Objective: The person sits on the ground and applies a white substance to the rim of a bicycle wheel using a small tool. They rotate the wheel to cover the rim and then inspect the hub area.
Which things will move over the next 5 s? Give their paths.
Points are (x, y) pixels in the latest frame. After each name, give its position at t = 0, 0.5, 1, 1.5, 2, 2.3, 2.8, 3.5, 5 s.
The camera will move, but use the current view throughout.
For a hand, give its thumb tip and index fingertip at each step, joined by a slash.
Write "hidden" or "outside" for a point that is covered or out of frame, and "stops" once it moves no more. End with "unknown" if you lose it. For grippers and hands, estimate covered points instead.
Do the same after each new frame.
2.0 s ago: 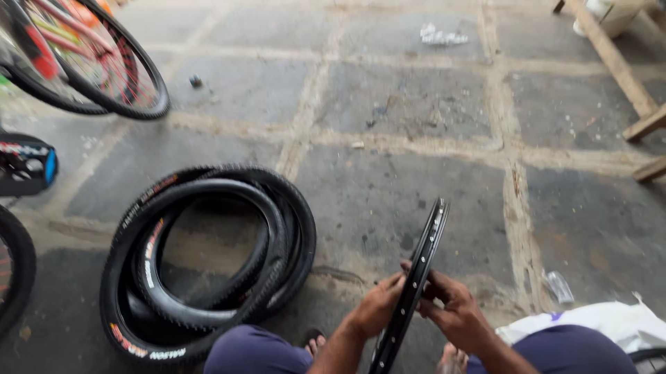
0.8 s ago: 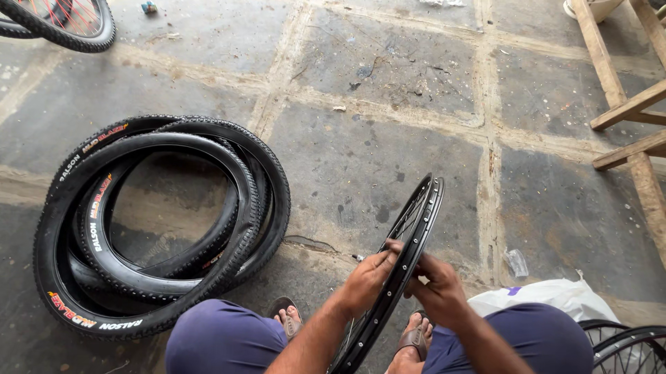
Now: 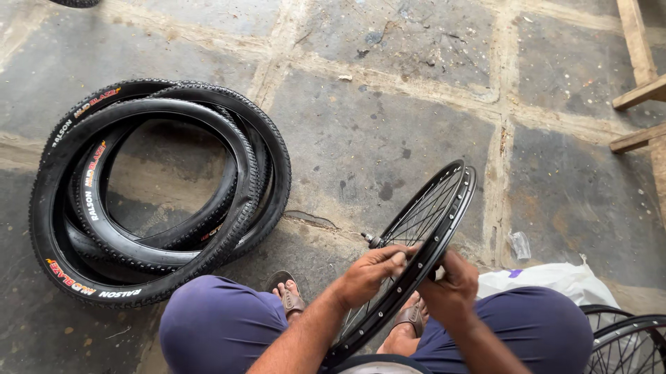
black spoked bicycle wheel: (400, 260) (401, 259) (401, 258) (401, 259) (402, 258) (402, 256) (398, 254) (379, 232) (390, 235)
small metal spoke wrench: (438, 274) (432, 277) (429, 276) (427, 274) (433, 270) (430, 270) (421, 255) (410, 235) (405, 254)
left hand: (404, 256)/(423, 249) (405, 255)/(424, 260) (402, 260)/(423, 257) (397, 262)/(417, 253) (403, 251)/(422, 247) (394, 260)/(414, 251) (384, 231)/(402, 234) (374, 309)/(372, 250) (369, 320)/(376, 273)
right hand: (409, 265)/(415, 248) (411, 280)/(407, 248) (413, 285)/(415, 254) (400, 265)/(415, 257) (402, 262)/(416, 244) (406, 267)/(419, 258) (409, 272)/(395, 242) (411, 250)/(419, 233) (401, 252)/(402, 244)

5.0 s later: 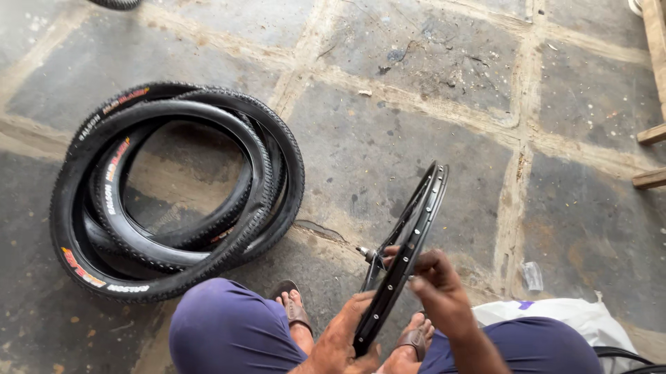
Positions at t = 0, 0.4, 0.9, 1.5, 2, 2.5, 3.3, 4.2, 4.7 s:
black spoked bicycle wheel: (399, 260) (402, 266) (404, 269) (405, 269) (403, 267) (403, 266) (408, 269) (409, 270) (409, 255)
small metal spoke wrench: (412, 280) (417, 288) (424, 298) hidden hidden (423, 289) hidden hidden (440, 236)
left hand: (370, 345)/(381, 297) (368, 351)/(379, 313) (373, 351)/(384, 320) (370, 358)/(385, 318) (370, 355)/(381, 314) (372, 358)/(382, 317) (368, 359)/(384, 319) (373, 358)/(386, 318) (372, 334)/(377, 294)
right hand: (408, 278)/(410, 270) (381, 283)/(378, 274) (396, 282)/(416, 288) (398, 282)/(420, 267) (381, 281)/(377, 268) (393, 275)/(413, 283) (389, 292)/(397, 271) (409, 298)/(400, 275) (450, 244)/(452, 232)

